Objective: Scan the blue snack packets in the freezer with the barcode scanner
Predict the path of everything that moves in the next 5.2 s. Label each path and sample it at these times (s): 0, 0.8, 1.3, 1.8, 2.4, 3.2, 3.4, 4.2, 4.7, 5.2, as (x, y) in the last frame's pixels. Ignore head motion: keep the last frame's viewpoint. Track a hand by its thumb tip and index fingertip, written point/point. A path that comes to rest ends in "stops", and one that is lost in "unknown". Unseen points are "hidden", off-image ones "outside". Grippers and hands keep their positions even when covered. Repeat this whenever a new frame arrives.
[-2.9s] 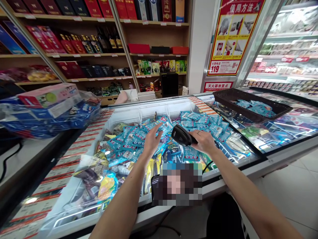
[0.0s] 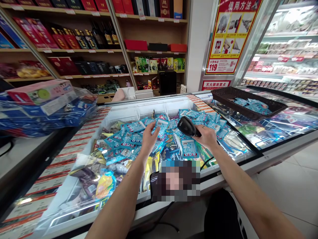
black barcode scanner: (188, 127) (186, 131) (184, 132) (181, 130) (178, 133) (177, 131) (177, 131) (182, 124) (182, 124) (184, 120)
blue snack packet: (162, 127) (167, 128) (167, 129) (165, 128) (164, 129) (162, 129) (162, 129) (153, 126) (152, 123) (152, 123)
left hand: (160, 128)/(158, 123) (165, 132)/(165, 123) (165, 132)/(165, 125) (162, 130)/(162, 125) (162, 130)/(162, 124) (161, 130)/(161, 124) (161, 129)/(161, 124) (152, 128)/(150, 121) (160, 134)/(163, 132) (161, 134)/(165, 127)
right hand: (193, 134)/(194, 127) (192, 137)/(191, 129) (190, 137)/(190, 130) (188, 135)/(186, 128) (186, 139)/(185, 131) (184, 136)/(183, 129) (184, 136)/(183, 129) (188, 131)/(187, 121) (187, 131)/(186, 121) (188, 127)/(188, 119)

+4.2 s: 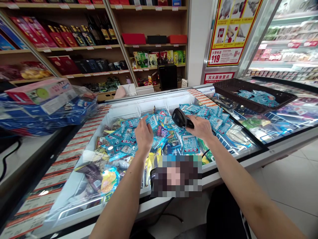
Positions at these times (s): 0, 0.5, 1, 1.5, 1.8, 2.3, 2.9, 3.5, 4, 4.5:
black barcode scanner: (182, 119) (181, 119) (183, 115) (183, 117) (183, 117) (182, 118) (182, 118) (179, 123) (178, 124) (177, 125)
blue snack packet: (169, 122) (169, 122) (169, 122) (171, 121) (170, 122) (162, 127) (160, 121) stops
left hand: (151, 124)/(148, 117) (159, 130)/(162, 128) (160, 130)/(164, 123) (174, 128)/(171, 117) (173, 126)/(173, 118) (162, 129)/(164, 124) (157, 126)/(154, 118) (158, 126)/(157, 118) stops
right hand: (187, 126)/(187, 116) (187, 126)/(186, 116) (188, 123)/(188, 114) (188, 124)/(188, 116) (187, 124)/(188, 116) (187, 125)/(187, 117) (187, 126)/(187, 117) (186, 128)/(184, 121) stops

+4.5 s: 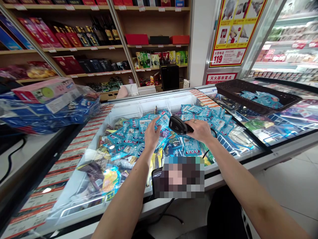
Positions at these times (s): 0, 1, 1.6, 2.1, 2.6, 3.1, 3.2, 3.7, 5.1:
black barcode scanner: (179, 125) (182, 122) (184, 120) (184, 120) (185, 119) (185, 119) (184, 119) (181, 123) (180, 125)
blue snack packet: (163, 121) (153, 122) (152, 120) (154, 121) (154, 121) (154, 121) (154, 121) hidden hidden
blue snack packet: hidden hidden hidden (176, 126) (175, 126) (172, 126) (172, 126) (165, 121) (164, 122)
left hand: (161, 126)/(160, 118) (154, 126)/(154, 119) (155, 129)/(157, 127) (168, 129)/(164, 129) (179, 132)/(168, 128) (173, 131)/(167, 126) (173, 132)/(166, 126) (160, 126)/(159, 120) (160, 126)/(160, 120)
right hand: (186, 131)/(185, 124) (189, 128)/(187, 121) (190, 126)/(190, 120) (190, 126)/(190, 119) (190, 125)/(191, 118) (189, 125)/(190, 119) (189, 125)/(190, 119) (188, 128)/(187, 121) (186, 130)/(186, 124)

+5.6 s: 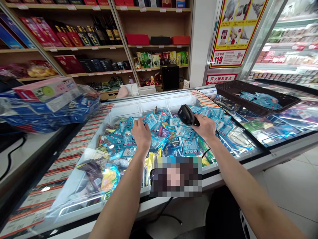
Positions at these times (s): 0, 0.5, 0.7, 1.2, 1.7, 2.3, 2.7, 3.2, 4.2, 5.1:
black barcode scanner: (187, 116) (187, 117) (187, 116) (188, 115) (186, 117) (183, 122) (181, 124) (180, 126) (179, 127) (184, 120)
blue snack packet: (183, 132) (183, 132) (183, 132) (182, 131) (170, 129) (165, 122) (165, 123) (163, 121) (163, 122) (152, 119)
left hand: (147, 124)/(145, 117) (158, 129)/(160, 128) (155, 128)/(159, 125) (175, 136)/(180, 134) (172, 135)/(164, 126) (161, 125)/(159, 118) (161, 125)/(161, 118) (158, 125)/(161, 117) (158, 125)/(160, 118) (159, 129)/(160, 125)
right hand: (191, 123)/(193, 116) (191, 123)/(193, 116) (191, 123)/(193, 116) (192, 122)/(194, 115) (190, 124)/(192, 117) (189, 127)/(188, 120) (187, 128)/(186, 122) (186, 131)/(185, 124) (185, 131)/(185, 125) (189, 126)/(190, 119)

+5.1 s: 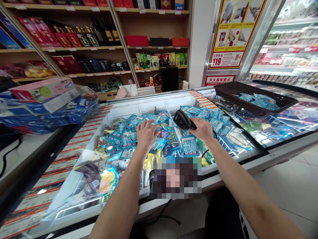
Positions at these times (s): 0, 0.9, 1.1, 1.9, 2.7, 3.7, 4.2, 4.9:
black barcode scanner: (183, 121) (188, 116) (187, 116) (185, 118) (183, 121) (180, 126) stops
blue snack packet: (172, 123) (171, 125) (169, 125) (169, 128) (168, 127) (163, 121) stops
left hand: (158, 130)/(159, 126) (171, 132)/(171, 125) (170, 131)/(169, 127) (169, 132)/(163, 126) (168, 131)/(162, 125) (159, 126)/(156, 122) stops
right hand: (189, 127)/(189, 120) (191, 123)/(194, 116) (191, 123)/(193, 117) (189, 124)/(192, 118) (189, 126)/(189, 119) (186, 130)/(185, 124) stops

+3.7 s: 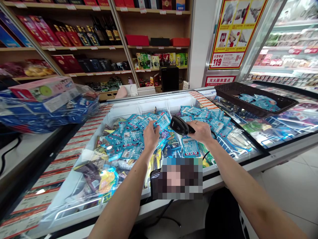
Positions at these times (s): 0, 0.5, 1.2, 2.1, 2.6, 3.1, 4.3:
black barcode scanner: (181, 126) (180, 126) (181, 125) (190, 117) (189, 118) (187, 118) (180, 125)
blue snack packet: (163, 121) (164, 121) (164, 121) (154, 125) (154, 125) hidden hidden
blue snack packet: (191, 147) (191, 147) (191, 147) (191, 147) (187, 142) (162, 124) (163, 122)
left hand: (159, 126)/(157, 122) (160, 127)/(157, 122) (159, 126)/(157, 122) (178, 137)/(175, 133) (184, 143)/(180, 135) (160, 124)/(154, 115) (162, 126)/(160, 117)
right hand: (187, 131)/(186, 124) (186, 132)/(186, 125) (188, 129)/(187, 123) (194, 124)/(197, 117) (193, 125)/(195, 118) (191, 125)/(193, 118) (187, 130)/(186, 125)

